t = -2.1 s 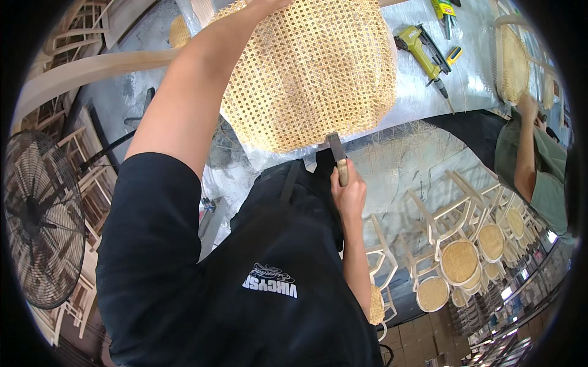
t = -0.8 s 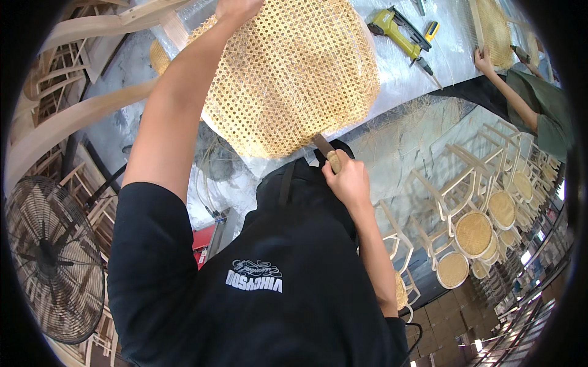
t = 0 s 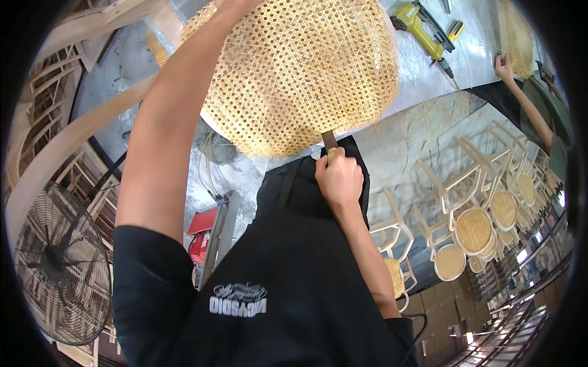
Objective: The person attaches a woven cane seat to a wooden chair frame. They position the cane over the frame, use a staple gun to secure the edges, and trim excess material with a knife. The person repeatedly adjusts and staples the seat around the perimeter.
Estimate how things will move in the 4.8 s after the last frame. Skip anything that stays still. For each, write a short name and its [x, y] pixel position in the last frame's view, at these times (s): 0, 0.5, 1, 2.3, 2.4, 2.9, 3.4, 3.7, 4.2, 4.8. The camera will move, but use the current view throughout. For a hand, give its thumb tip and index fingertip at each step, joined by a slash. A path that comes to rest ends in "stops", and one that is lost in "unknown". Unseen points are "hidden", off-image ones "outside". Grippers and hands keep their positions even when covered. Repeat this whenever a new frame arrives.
wooden-handled flat knife: [332, 147] [331, 157] [325, 151] [350, 153] [350, 152] [353, 144] [387, 150] [432, 104] [412, 51] [412, 51]
olive-green staple gun: [422, 31] [422, 31] [422, 31] [422, 31] [422, 31] [422, 31] [422, 31] [422, 31] [421, 30] [447, 142]
woven cane seat sheet: [296, 69] [298, 62] [302, 66] [299, 55] [300, 55] [298, 56] [299, 53] [301, 54] [293, 56] [294, 57]
right hand: [328, 157]/[337, 161] [329, 164]/[338, 163] [323, 158]/[331, 159] [340, 160]/[351, 158] [342, 159]/[353, 156] [344, 153]/[354, 154] [384, 151]/[388, 145] [416, 109]/[425, 103] [405, 39]/[426, 23] [429, 140]/[436, 119]

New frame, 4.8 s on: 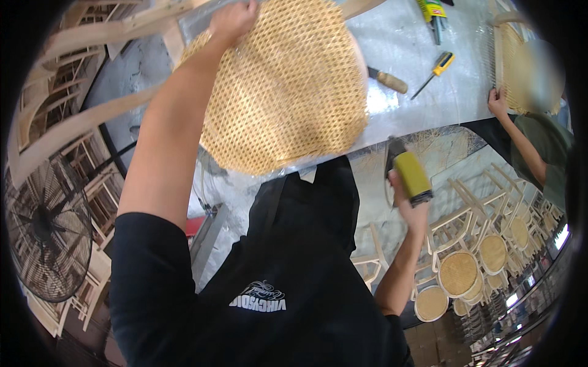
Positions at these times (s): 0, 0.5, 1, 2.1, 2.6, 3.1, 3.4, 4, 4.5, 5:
olive-green staple gun: [410, 174] [324, 174] [325, 174] [315, 173] [308, 174] [303, 174] [335, 195] [323, 204] [324, 197] [311, 196]
woven cane seat sheet: [280, 84] [285, 88] [287, 87] [286, 92] [289, 95] [287, 97] [286, 97] [283, 95] [285, 96] [282, 87]
left hand: outside/[244, 13] outside/[254, 6] outside/[258, 5] outside/[253, 1] outside/[257, 1] outside/[258, 3] outside/[257, 2] outside/[251, 2] outside/[255, 3] outside/[258, 2]
right hand: [392, 173]/[402, 151] [318, 182]/[327, 159] [319, 180]/[328, 157] [308, 180]/[315, 161] [300, 179]/[307, 163] [294, 182]/[302, 168] [320, 197]/[327, 194] [318, 209]/[329, 191] [317, 204]/[327, 184] [306, 203]/[317, 182]

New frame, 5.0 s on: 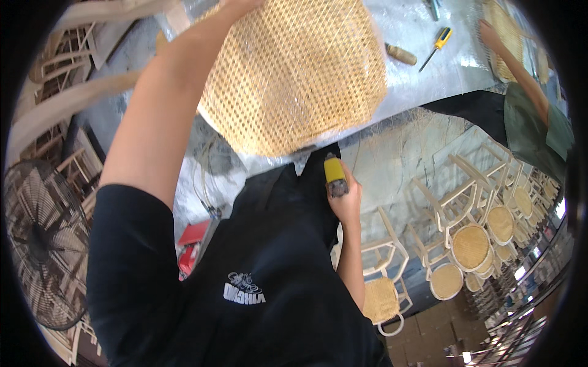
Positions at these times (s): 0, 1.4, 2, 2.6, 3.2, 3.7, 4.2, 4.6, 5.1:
wooden-handled flat knife: [401, 54] [401, 81] [384, 188] [378, 185] [374, 184] [370, 185] [369, 184] [370, 184] [385, 173]
olive-green staple gun: [334, 175] [407, 32] stops
right hand: [330, 183]/[340, 160] [396, 93]/[407, 86] [375, 189]/[377, 188] [369, 189]/[371, 187] [365, 187]/[367, 185] [362, 190]/[366, 187] [363, 190]/[364, 188] [363, 190]/[365, 187] [376, 180]/[381, 175]

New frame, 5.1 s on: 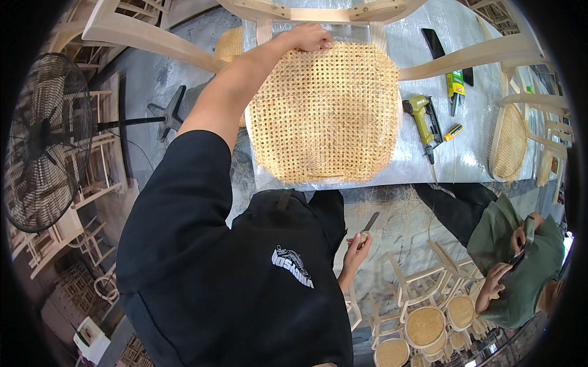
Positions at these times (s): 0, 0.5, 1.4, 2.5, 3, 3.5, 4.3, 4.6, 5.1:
wooden-handled flat knife: [367, 229] [377, 203] [369, 123] [330, 58] [334, 45] [330, 49] [326, 58] stops
left hand: [326, 46]/[323, 45] [326, 48]/[322, 47] [325, 51]/[320, 49] [331, 51]/[326, 49] [328, 54]/[327, 42] [323, 59]/[327, 54] [318, 63]/[317, 47] stops
right hand: [357, 233]/[362, 231] [369, 209]/[375, 205] [365, 137]/[375, 127] [329, 69]/[338, 69] [333, 48]/[345, 47] [329, 50]/[342, 47] [327, 67]/[334, 67] [324, 63]/[333, 62] [325, 60]/[334, 63]

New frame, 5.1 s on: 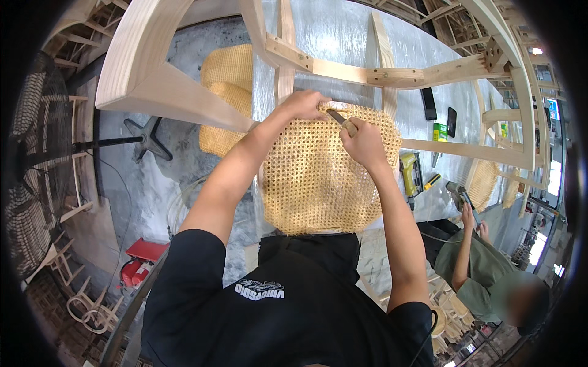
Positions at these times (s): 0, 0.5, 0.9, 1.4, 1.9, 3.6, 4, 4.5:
wooden-handled flat knife: [343, 122] [329, 109] [378, 159] [387, 231] [381, 191] hidden hidden hidden
olive-green staple gun: [411, 173] [411, 173] [411, 173] [411, 173] [411, 173] [356, 142] [344, 138] [353, 139]
left hand: [329, 123]/[329, 100] [326, 122]/[324, 105] [329, 123]/[328, 100] [332, 154]/[329, 139] [331, 182]/[328, 167] [280, 171]/[263, 157] stops
right hand: [344, 128]/[349, 130] [322, 113]/[331, 116] [375, 175]/[383, 162] [382, 239]/[392, 233] [380, 197]/[387, 186] [352, 127]/[351, 127] [344, 123]/[342, 124] [351, 122]/[349, 121]

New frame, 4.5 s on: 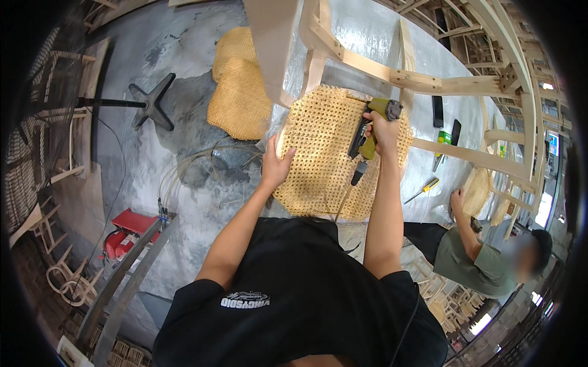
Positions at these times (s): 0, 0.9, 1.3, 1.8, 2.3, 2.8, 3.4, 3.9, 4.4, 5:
wooden-handled flat knife: hidden hidden hidden hidden [394, 200] [394, 200] [390, 189] [420, 204] [419, 191] [409, 185]
olive-green staple gun: [372, 128] [361, 121] [361, 121] [376, 136] [395, 235] [424, 181] [419, 194] stops
left hand: [295, 148]/[280, 134] [294, 151]/[280, 138] [294, 151]/[280, 137] [293, 148]/[278, 134] [289, 143]/[273, 132] [367, 166]/[371, 140] [383, 177]/[388, 156] [386, 180]/[390, 158] [387, 179]/[393, 157] [366, 169]/[365, 145]
right hand: [370, 113]/[368, 112] [355, 113]/[354, 115] [356, 112]/[353, 111] [366, 125]/[365, 130] [386, 222]/[391, 216] [407, 173]/[418, 157] [379, 190]/[385, 181] [409, 203]/[413, 196] [412, 187]/[414, 181] [406, 184]/[411, 180]

